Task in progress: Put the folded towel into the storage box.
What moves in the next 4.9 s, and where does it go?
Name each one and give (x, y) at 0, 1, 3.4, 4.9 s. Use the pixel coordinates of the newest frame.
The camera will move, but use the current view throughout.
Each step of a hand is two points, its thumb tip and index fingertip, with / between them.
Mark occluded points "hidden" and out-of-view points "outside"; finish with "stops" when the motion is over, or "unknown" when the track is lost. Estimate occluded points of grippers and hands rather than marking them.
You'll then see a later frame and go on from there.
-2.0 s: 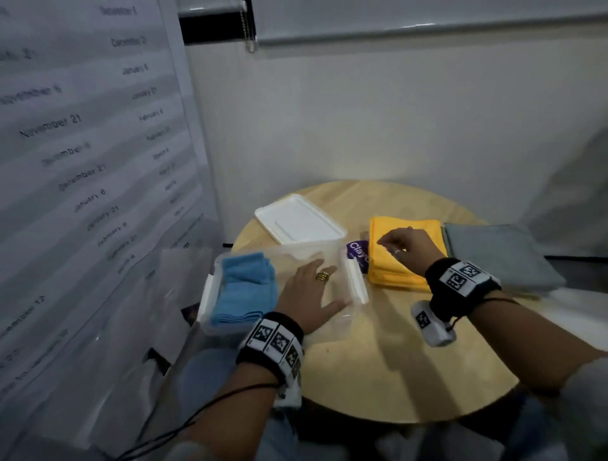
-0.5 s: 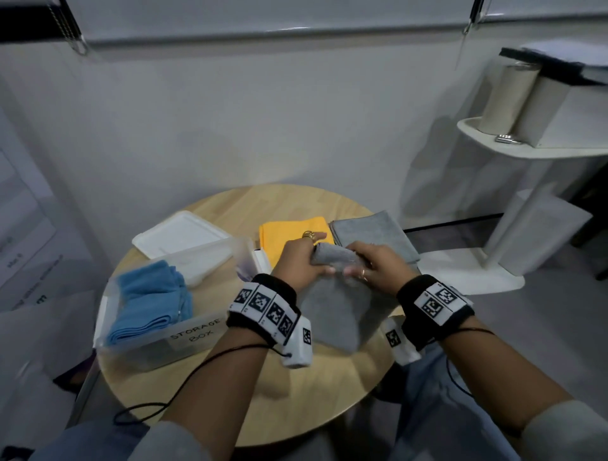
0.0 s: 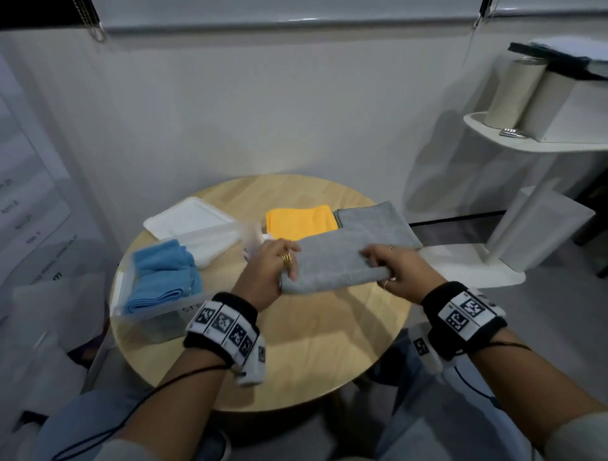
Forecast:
gray towel: (333, 260) (320, 334) (213, 271) (216, 283)
left hand: (280, 278)/(292, 280) (277, 325)/(276, 314) (182, 302)/(187, 264) (192, 297)/(182, 265)
right hand: (379, 279)/(365, 263) (356, 317)/(364, 310) (228, 273)/(234, 271) (223, 286)/(211, 251)

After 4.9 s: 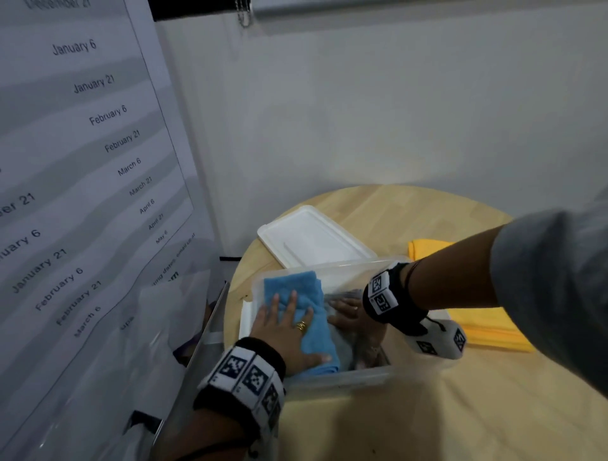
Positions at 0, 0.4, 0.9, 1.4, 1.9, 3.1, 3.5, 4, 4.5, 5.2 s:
gray towel: (346, 331) (349, 335) (351, 326) (353, 318) stops
gray towel: (565, 279) (565, 279) (565, 279) (565, 279) (571, 290) (558, 338) (535, 315) (495, 421) (500, 437) (498, 460)
left hand: (328, 356)/(311, 303) (328, 363)/(308, 295) (406, 314)/(380, 282) (464, 332)/(424, 314) (466, 333)/(425, 317) outside (545, 323)/(551, 302) outside outside outside
right hand: (352, 334)/(337, 283) (341, 333)/(323, 309) (457, 264)/(452, 269) (589, 338)/(575, 326) (578, 315)/(592, 330) outside outside outside outside outside

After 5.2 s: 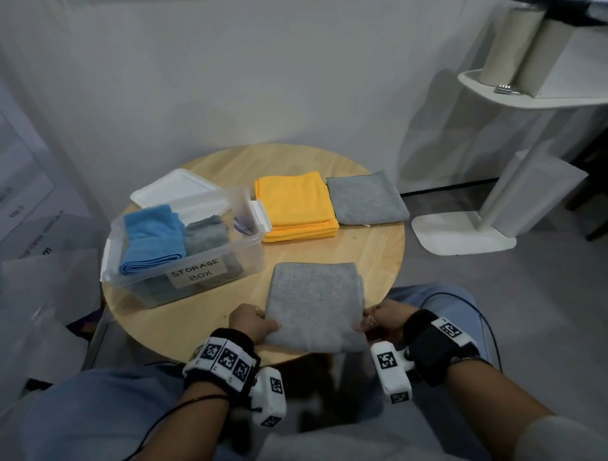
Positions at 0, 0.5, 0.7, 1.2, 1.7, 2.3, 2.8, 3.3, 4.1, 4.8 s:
gray towel: (316, 306) (316, 312) (315, 320) (313, 327) (317, 328) (312, 290) (313, 280) (327, 236) (323, 186) (317, 290)
left hand: (280, 325)/(270, 328) (278, 317)/(276, 314) (273, 317)/(271, 329) (269, 320)/(266, 331) (278, 330)/(257, 319) (284, 302)/(262, 278) (269, 286)/(267, 293) (287, 189)/(272, 177) (280, 164)/(277, 164) (279, 316)/(275, 313)
right hand: (352, 336)/(364, 334) (352, 326)/(355, 330) (343, 336)/(352, 342) (346, 355)/(356, 364) (343, 326)/(346, 339) (340, 298)/(352, 319) (348, 279)/(343, 278) (367, 183)/(358, 172) (366, 180)/(371, 168) (360, 302)/(355, 299)

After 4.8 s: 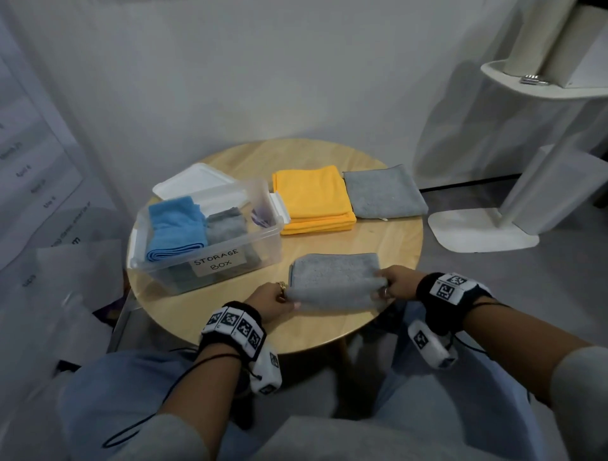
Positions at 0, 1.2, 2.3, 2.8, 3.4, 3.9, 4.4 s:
gray towel: (335, 281) (329, 272) (207, 216) (210, 215) (214, 214) (211, 227) (203, 221)
left hand: (297, 306)/(294, 303) (319, 274)/(303, 270) (196, 244)/(195, 226) (238, 242)/(224, 253) (225, 233)/(220, 246) (231, 240)/(230, 257) (186, 228)/(200, 211)
right hand: (378, 295)/(373, 291) (355, 279)/(345, 254) (216, 204)/(221, 205) unknown

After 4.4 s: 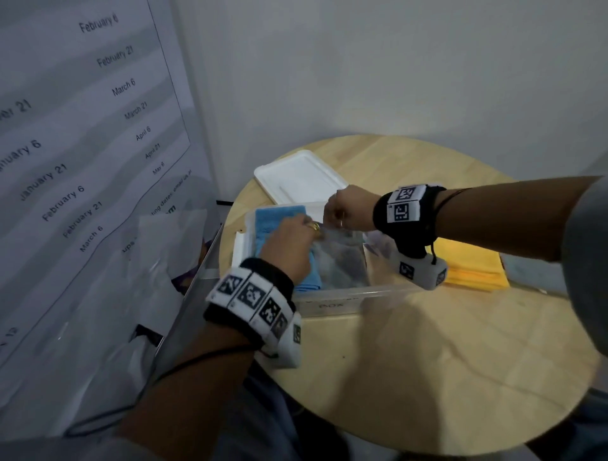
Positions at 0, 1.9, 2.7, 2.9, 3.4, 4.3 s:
gray towel: (339, 260) (343, 275) (351, 256) stops
gray towel: (534, 274) (534, 274) (534, 274) (534, 274) (544, 257) (445, 338)
left hand: (305, 252)/(321, 231) (347, 256)/(354, 232) (333, 274)/(359, 243) (350, 281)/(361, 244) (430, 292)/(403, 261) (412, 373)/(402, 361)
right hand: (341, 218)/(325, 221) (357, 247)/(359, 244) (509, 268)/(514, 258) (515, 271)/(526, 260) (539, 275)/(529, 269) (512, 409)/(504, 398)

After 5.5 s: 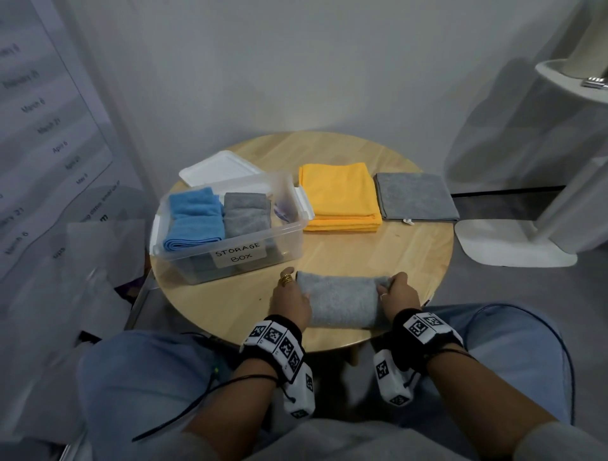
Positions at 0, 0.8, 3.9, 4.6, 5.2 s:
gray towel: (343, 299) (329, 298) (246, 224) (242, 211) (242, 211)
gray towel: (416, 197) (416, 197) (416, 197) (420, 204) (426, 231)
left hand: (305, 293)/(293, 268) (326, 299)/(307, 287) (224, 245)/(233, 208) (310, 220)/(292, 220) (307, 224)/(292, 223)
right hand: (383, 289)/(392, 284) (346, 306)/(337, 268) (235, 199)/(234, 192) (384, 213)/(388, 209) (403, 235)/(402, 238)

